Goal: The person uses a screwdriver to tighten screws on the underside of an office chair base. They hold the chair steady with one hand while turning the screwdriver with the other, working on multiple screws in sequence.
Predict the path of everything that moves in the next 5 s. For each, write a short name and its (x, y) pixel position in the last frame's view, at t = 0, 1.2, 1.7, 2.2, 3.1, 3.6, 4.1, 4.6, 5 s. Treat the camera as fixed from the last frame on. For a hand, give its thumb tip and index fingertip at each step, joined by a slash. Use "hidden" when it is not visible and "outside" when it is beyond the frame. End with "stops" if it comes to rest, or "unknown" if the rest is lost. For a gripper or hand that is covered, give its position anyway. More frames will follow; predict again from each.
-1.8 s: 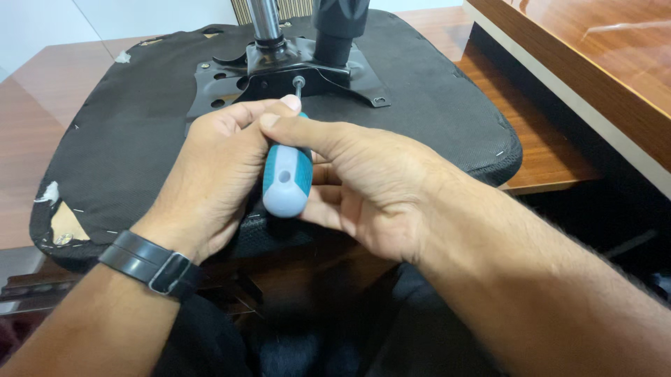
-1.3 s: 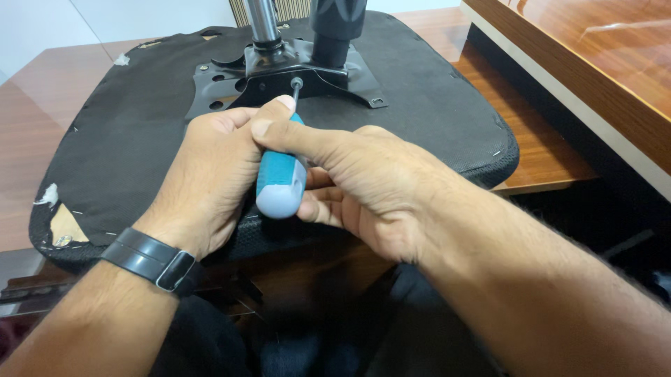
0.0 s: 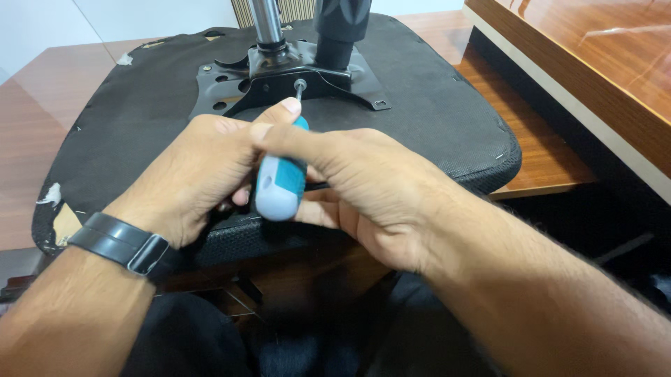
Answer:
teal and grey screwdriver: (285, 162) (281, 166) (282, 164) (298, 159) (286, 159) (293, 150) (287, 154) (280, 154) (290, 156)
left hand: (286, 107)/(289, 175) (281, 109)/(286, 159) (284, 108)/(286, 164) (280, 113)/(287, 169) (283, 109)/(290, 165) (277, 107)/(287, 165) (278, 107)/(287, 165) (271, 100)/(283, 165) (280, 107)/(288, 167)
right hand: (267, 134)/(261, 172) (266, 145)/(262, 163) (272, 138)/(266, 159) (287, 126)/(281, 152) (292, 137)/(287, 152) (297, 118)/(291, 145) (293, 116)/(286, 146) (280, 120)/(272, 153) (283, 119)/(274, 146)

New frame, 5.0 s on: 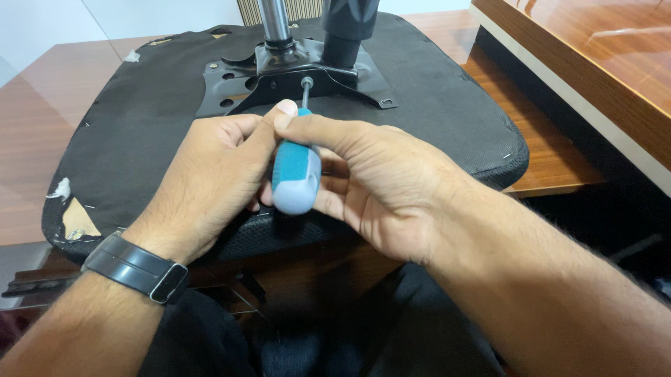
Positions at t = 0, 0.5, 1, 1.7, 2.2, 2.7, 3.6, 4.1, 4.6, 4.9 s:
teal and grey screwdriver: (297, 156) (302, 155) (315, 157) (306, 155) (287, 159) (290, 157) (293, 160) (295, 157) (297, 146) (298, 153)
left hand: (287, 107)/(294, 167) (287, 116)/(292, 163) (290, 119)/(301, 156) (289, 115)/(301, 166) (278, 103)/(293, 167) (279, 107)/(296, 165) (288, 109)/(304, 154) (287, 110)/(297, 164) stops
right hand: (290, 119)/(281, 146) (290, 110)/(285, 149) (294, 114)/(288, 143) (291, 113)/(284, 139) (282, 133)/(278, 153) (289, 135)/(286, 150) (297, 141)/(288, 156) (306, 138)/(303, 149) (306, 119)/(300, 144) (293, 119)/(288, 147)

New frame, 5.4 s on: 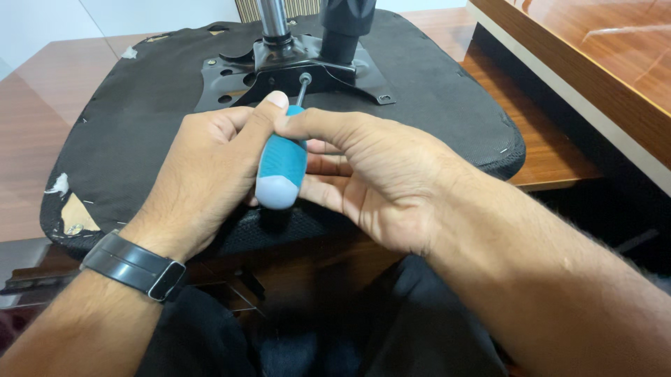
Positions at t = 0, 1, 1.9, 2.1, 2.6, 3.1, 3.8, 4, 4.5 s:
teal and grey screwdriver: (285, 150) (298, 150) (296, 157) (317, 163) (314, 156) (312, 151) (312, 160) (315, 158) (325, 148)
left hand: (275, 93)/(289, 157) (287, 109)/(299, 152) (286, 119)/(302, 143) (285, 126)/(302, 134) (296, 126)/(309, 137) (300, 116)/(305, 159) (294, 123)/(303, 147) stops
right hand: (290, 125)/(295, 146) (291, 113)/(285, 141) (293, 126)/(287, 145) (292, 130)/(293, 154) (307, 113)/(294, 138) (306, 95)/(297, 137) (306, 124)/(291, 150) (302, 117)/(290, 147) (298, 96)/(298, 125)

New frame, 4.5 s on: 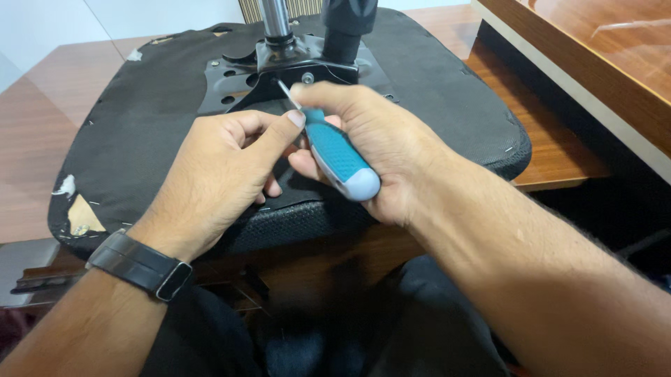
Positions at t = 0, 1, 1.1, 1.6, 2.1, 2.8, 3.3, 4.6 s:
teal and grey screwdriver: (329, 145) (312, 153) (309, 159) (302, 155) (294, 160) (312, 141) (308, 136) (286, 132)
left hand: (295, 120)/(308, 144) (291, 113)/(298, 150) (295, 113)/(301, 156) (288, 121)/(303, 141) (287, 115)/(300, 138) (289, 121)/(297, 102) (333, 192)/(294, 89) (303, 161)/(270, 82)
right hand: (301, 92)/(302, 122) (294, 116)/(276, 136) (295, 123)/(284, 139) (300, 123)/(293, 147) (287, 141)/(283, 156) (304, 107)/(291, 119) (298, 99)/(297, 130) (301, 110)/(295, 139)

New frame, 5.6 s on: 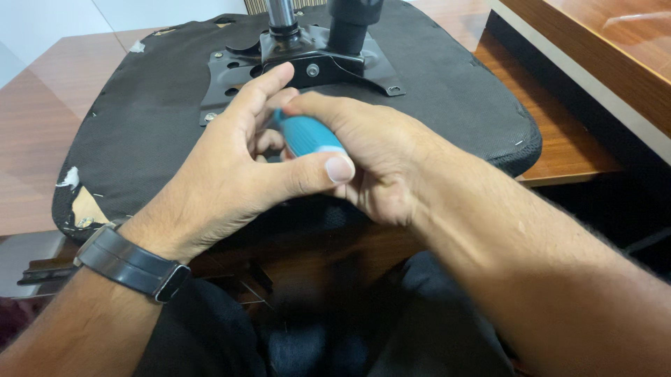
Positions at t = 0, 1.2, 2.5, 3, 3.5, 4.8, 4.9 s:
teal and grey screwdriver: (306, 137) (299, 135) (320, 131) (323, 117) (333, 116) (329, 109) (328, 109)
left hand: (330, 167)/(285, 75) (321, 155)/(274, 68) (336, 168)/(295, 82) (328, 166)/(301, 82) (325, 158)/(310, 101) (309, 136)/(318, 104) (305, 132)/(314, 109)
right hand: (290, 100)/(281, 132) (289, 95)/(277, 140) (330, 93)/(315, 122) (344, 79)/(304, 110) (359, 97)/(319, 116) (348, 78)/(310, 104) (350, 67)/(324, 109)

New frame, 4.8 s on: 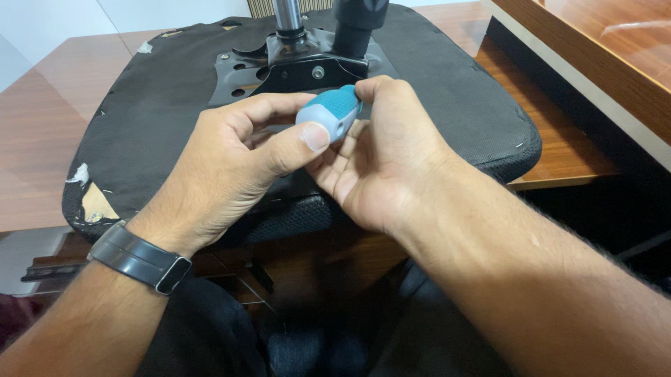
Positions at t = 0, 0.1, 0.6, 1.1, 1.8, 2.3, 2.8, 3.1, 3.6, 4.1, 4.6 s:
teal and grey screwdriver: (333, 110) (332, 110) (334, 114) (335, 125) (328, 136) (308, 141) (309, 126) (313, 128) (313, 160) (288, 138) (303, 98)
left hand: (315, 136)/(322, 105) (311, 132)/(318, 110) (313, 133)/(315, 110) (325, 143)/(322, 108) (284, 94)/(290, 122) (232, 127)/(202, 114) (244, 130)/(211, 100) (245, 133)/(217, 99) (267, 136)/(226, 105) (277, 95)/(264, 51) (301, 133)/(304, 62)
right hand: (352, 80)/(314, 105) (355, 69)/(328, 111) (357, 89)/(329, 105) (332, 77)/(319, 109) (337, 97)/(308, 145) (283, 122)/(287, 168) (283, 111)/(291, 173) (287, 111)/(288, 166) (294, 117)/(307, 153) (284, 103)/(277, 135) (306, 63)/(285, 71)

